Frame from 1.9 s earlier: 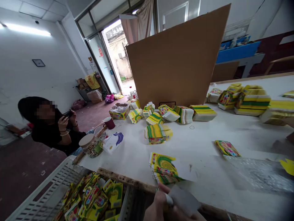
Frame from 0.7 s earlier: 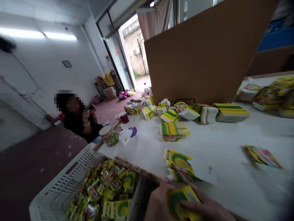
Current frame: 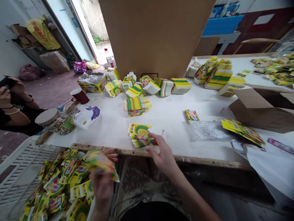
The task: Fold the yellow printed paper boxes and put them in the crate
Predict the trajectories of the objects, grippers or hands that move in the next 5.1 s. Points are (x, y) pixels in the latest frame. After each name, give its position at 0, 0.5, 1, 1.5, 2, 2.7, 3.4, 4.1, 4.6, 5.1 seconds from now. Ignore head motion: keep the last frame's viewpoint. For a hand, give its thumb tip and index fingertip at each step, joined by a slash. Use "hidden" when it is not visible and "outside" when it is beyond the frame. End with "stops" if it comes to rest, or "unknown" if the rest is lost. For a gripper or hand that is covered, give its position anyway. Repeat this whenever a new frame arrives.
yellow printed paper box: (102, 165) (64, 197) stops
yellow printed paper box: (140, 131) (136, 136) (123, 162) (126, 163) (142, 162) (142, 164) (142, 160) (105, 159) hidden hidden
yellow printed paper box: hidden hidden (142, 131) (142, 131) (142, 131) (142, 131) (142, 131) (142, 131) (131, 146) (133, 158)
left hand: (111, 168)/(108, 151) (111, 163)/(120, 148) unknown
right hand: (146, 146)/(147, 133) (143, 148)/(146, 143) (131, 180)/(131, 166) (145, 159)/(139, 160) (147, 154)/(145, 139) (143, 165)/(138, 144) (142, 169)/(139, 152) (143, 147)/(146, 132) (141, 155)/(143, 152) (139, 166)/(141, 161)

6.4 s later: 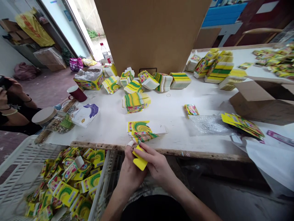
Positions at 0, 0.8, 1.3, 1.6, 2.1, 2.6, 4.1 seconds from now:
yellow printed paper box: (140, 158) (144, 152) (65, 166) (69, 172) stops
yellow printed paper box: (140, 127) (140, 127) (140, 127) (137, 130) (122, 156) (134, 160) (140, 156)
left hand: (143, 161)/(134, 145) (145, 159)/(135, 146) (77, 169)/(95, 152) (113, 159)/(118, 145) (110, 159)/(126, 150) (129, 178)/(125, 141) (140, 163)/(131, 147)
right hand: (145, 157)/(136, 146) (148, 148)/(147, 132) (147, 133)/(148, 127) (146, 138)/(147, 134) (131, 171)/(132, 158) (147, 160)/(137, 161) (144, 160)/(144, 138)

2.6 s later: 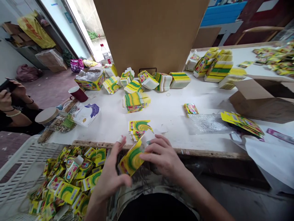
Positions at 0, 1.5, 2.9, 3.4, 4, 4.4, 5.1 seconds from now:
yellow printed paper box: (134, 157) (140, 153) hidden hidden hidden hidden hidden
yellow printed paper box: (140, 126) (140, 126) (128, 152) (136, 158) (140, 157) (135, 154) (137, 153)
left hand: (130, 174)/(126, 139) (141, 161)/(132, 145) (119, 157)/(123, 149) (144, 175)/(134, 145) (144, 162)/(136, 148) (138, 160)/(128, 146) (140, 161)/(130, 147)
right hand: (148, 157)/(137, 158) (145, 158)/(144, 137) (136, 160)/(136, 155) (143, 162)/(136, 157) (140, 156)/(134, 142) (143, 154)/(136, 139) (142, 149)/(138, 133)

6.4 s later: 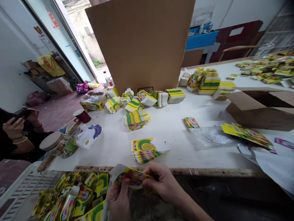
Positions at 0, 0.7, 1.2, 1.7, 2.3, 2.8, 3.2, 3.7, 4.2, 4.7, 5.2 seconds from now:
yellow printed paper box: (131, 177) (147, 184) (143, 178) (141, 176) (145, 173) (105, 194) (62, 216) stops
yellow printed paper box: (143, 145) (143, 145) (143, 145) (143, 145) (143, 145) (143, 145) (126, 179) (136, 175) (145, 178) (145, 178) (142, 176)
left hand: (126, 178)/(125, 175) (152, 189)/(139, 167) (148, 181)/(136, 164) (143, 182)/(133, 165) (149, 181)/(135, 166) (74, 194)/(91, 180) (121, 185)/(124, 167) (128, 173)/(127, 166) (151, 189)/(140, 166) (148, 188)/(142, 167) (145, 184)/(134, 167)
right hand: (142, 182)/(143, 180) (148, 173)/(141, 164) (147, 177)/(137, 162) (149, 184)/(142, 176) (148, 174)/(145, 154) (152, 150)/(153, 146) (141, 184)/(145, 174) (146, 177)/(144, 175) (151, 177)/(152, 154) (146, 183)/(138, 163) (148, 181)/(141, 168)

